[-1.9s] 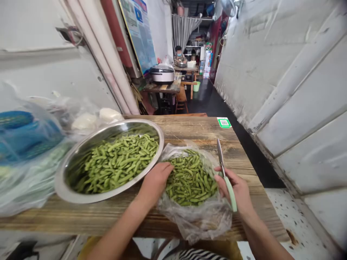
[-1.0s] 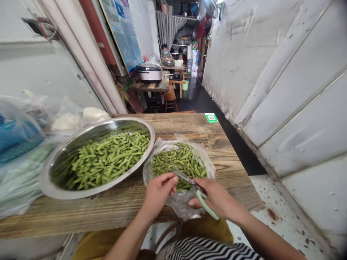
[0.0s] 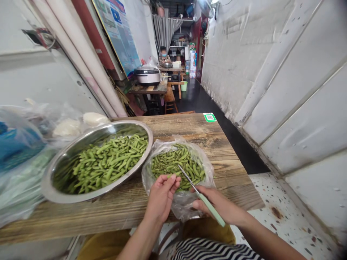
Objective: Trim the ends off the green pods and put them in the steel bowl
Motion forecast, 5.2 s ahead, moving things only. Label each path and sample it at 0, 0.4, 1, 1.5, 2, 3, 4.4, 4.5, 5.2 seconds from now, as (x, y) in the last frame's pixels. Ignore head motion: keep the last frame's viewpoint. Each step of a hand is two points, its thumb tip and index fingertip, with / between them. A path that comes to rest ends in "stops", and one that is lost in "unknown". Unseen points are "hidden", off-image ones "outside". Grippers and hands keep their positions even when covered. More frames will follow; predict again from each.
green pod: hidden hidden hidden (169, 171) (171, 180) (176, 180) (173, 174) (175, 174) (172, 177)
left hand: (177, 175)/(172, 178) (180, 178)/(175, 182) (169, 167)/(171, 167) (177, 169)/(176, 172) (182, 178)/(179, 184) (180, 176)/(177, 179) (179, 174)/(174, 172) (181, 174)/(174, 172) (177, 175)/(177, 172)
right hand: (191, 204)/(191, 198) (190, 207)/(189, 201) (197, 199)/(197, 197) (195, 202)/(195, 196) (192, 206)/(196, 203) (191, 209)/(197, 207) (193, 201)/(197, 196) (192, 202)/(196, 197) (193, 199)/(196, 198)

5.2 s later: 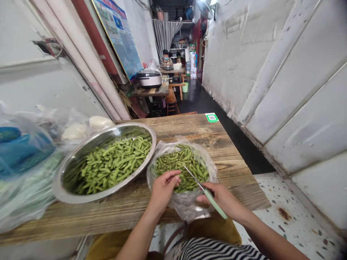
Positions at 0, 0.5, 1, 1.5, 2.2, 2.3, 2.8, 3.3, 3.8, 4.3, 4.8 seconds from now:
scissors with pale green handles: (204, 189) (199, 197) (202, 192) (201, 192) (207, 188) (207, 188) (204, 189) (204, 189) (203, 191) stops
green pod: (177, 177) (167, 173) (173, 174) (173, 180) (162, 174) (158, 173) hidden hidden hidden hidden hidden
green pod: hidden hidden hidden hidden hidden hidden hidden hidden (167, 172) (169, 175) (174, 181)
left hand: (181, 175)/(181, 172) (174, 172)/(169, 164) (177, 175)/(173, 165) (178, 178)/(179, 180) (165, 174)/(163, 169) (165, 173)/(163, 169) (164, 178)/(169, 177) (165, 179)/(169, 177) (173, 170)/(176, 170) (179, 173)/(178, 175) (184, 179)/(183, 180)
right hand: (197, 199)/(200, 198) (194, 210)/(200, 206) (195, 203)/(198, 197) (194, 207)/(199, 197) (201, 196)/(206, 194) (201, 195)/(205, 192) (201, 196)/(202, 193) (200, 197)/(200, 192) (198, 202)/(203, 200) (197, 205)/(199, 199) (196, 204)/(198, 203)

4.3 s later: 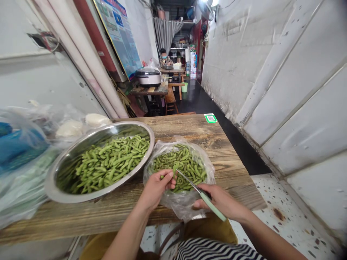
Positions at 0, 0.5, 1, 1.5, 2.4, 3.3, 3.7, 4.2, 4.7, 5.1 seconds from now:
scissors with pale green handles: (200, 192) (199, 194) (199, 195) (198, 194) (206, 185) (214, 172) (215, 172) (217, 171) stops
left hand: (177, 173)/(176, 175) (181, 179)/(180, 180) (178, 175)/(174, 175) (178, 177)/(172, 179) (177, 158)/(173, 150) (204, 175)/(205, 158) (206, 179)/(211, 169) (207, 170)/(209, 170) (181, 164)/(183, 157) (176, 164)/(177, 158)
right hand: (194, 206)/(196, 200) (193, 205)/(195, 204) (192, 207)/(191, 202) (191, 205)/(198, 206) (199, 191)/(200, 190) (209, 169)/(211, 162) (211, 168)/(215, 160) stops

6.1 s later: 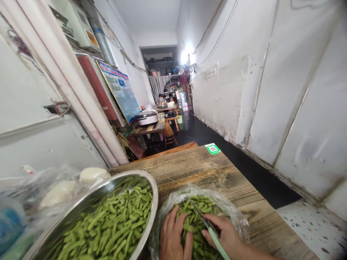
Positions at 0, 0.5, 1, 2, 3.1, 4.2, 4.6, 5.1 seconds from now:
scissors with pale green handles: (208, 227) (208, 229) (208, 231) (209, 224) (207, 218) (209, 220) (211, 215) (209, 228)
left hand: (184, 230)/(186, 214) (184, 230)/(185, 214) (184, 230)/(185, 214) (188, 220)/(189, 212) (187, 212)/(191, 215) (189, 215)/(192, 222) (185, 210)/(183, 207) (185, 213)/(180, 216)
right hand: (204, 232)/(199, 223) (204, 234)/(200, 226) (205, 236)/(201, 229) (205, 229)/(202, 223) (204, 236)/(204, 213) (207, 242)/(206, 216) (205, 228)/(206, 211) (204, 251)/(199, 224)

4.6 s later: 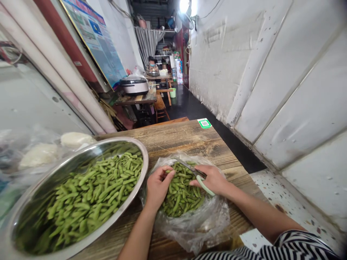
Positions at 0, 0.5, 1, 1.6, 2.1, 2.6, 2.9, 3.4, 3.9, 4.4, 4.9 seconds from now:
scissors with pale green handles: (196, 176) (194, 184) (195, 180) (197, 166) (197, 165) (195, 171) stops
clear plastic bag of green pods: (184, 197) (184, 197) (184, 197) (185, 194) (186, 184) stops
green pod: hidden hidden hidden hidden (176, 159) (174, 167) (174, 167) (171, 166) (171, 161) (172, 165) (173, 165)
left hand: (174, 171)/(172, 170) (173, 174)/(169, 175) (168, 169)/(165, 170) (184, 168)/(184, 168) (180, 159)/(178, 158) (180, 166)/(178, 165) (180, 166)/(178, 164) (176, 163)/(173, 161) (173, 162)/(173, 156) (176, 165)/(176, 163) (177, 165)/(177, 162)
right hand: (190, 185)/(192, 173) (188, 199)/(186, 182) (188, 190)/(191, 183) (192, 169)/(196, 162) (192, 171)/(193, 163) (190, 182)/(192, 170) (190, 182)/(193, 175) (189, 181)/(192, 176) (189, 180)/(192, 172) (189, 181)/(192, 172) (189, 179)/(194, 175)

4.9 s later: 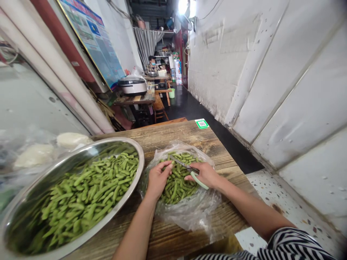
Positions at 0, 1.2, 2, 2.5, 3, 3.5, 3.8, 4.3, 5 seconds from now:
green pod: hidden hidden (166, 163) (168, 164) (167, 163) (168, 163) (169, 165) (171, 165) (158, 162)
left hand: (173, 165)/(173, 162) (134, 161)/(131, 151) (167, 162)/(168, 160) (171, 164)/(173, 162) (171, 162)/(170, 161) (170, 164)/(172, 163) (172, 165)/(174, 169) (173, 165)/(175, 169) (160, 163)/(163, 158)
right hand: (185, 179)/(190, 175) (187, 169)/(193, 168) (185, 175)/(189, 168) (184, 180)/(188, 173) (184, 179)/(187, 174) (185, 180)/(188, 170) (185, 180)/(188, 170) (186, 181)/(188, 173) (189, 173)/(191, 166)

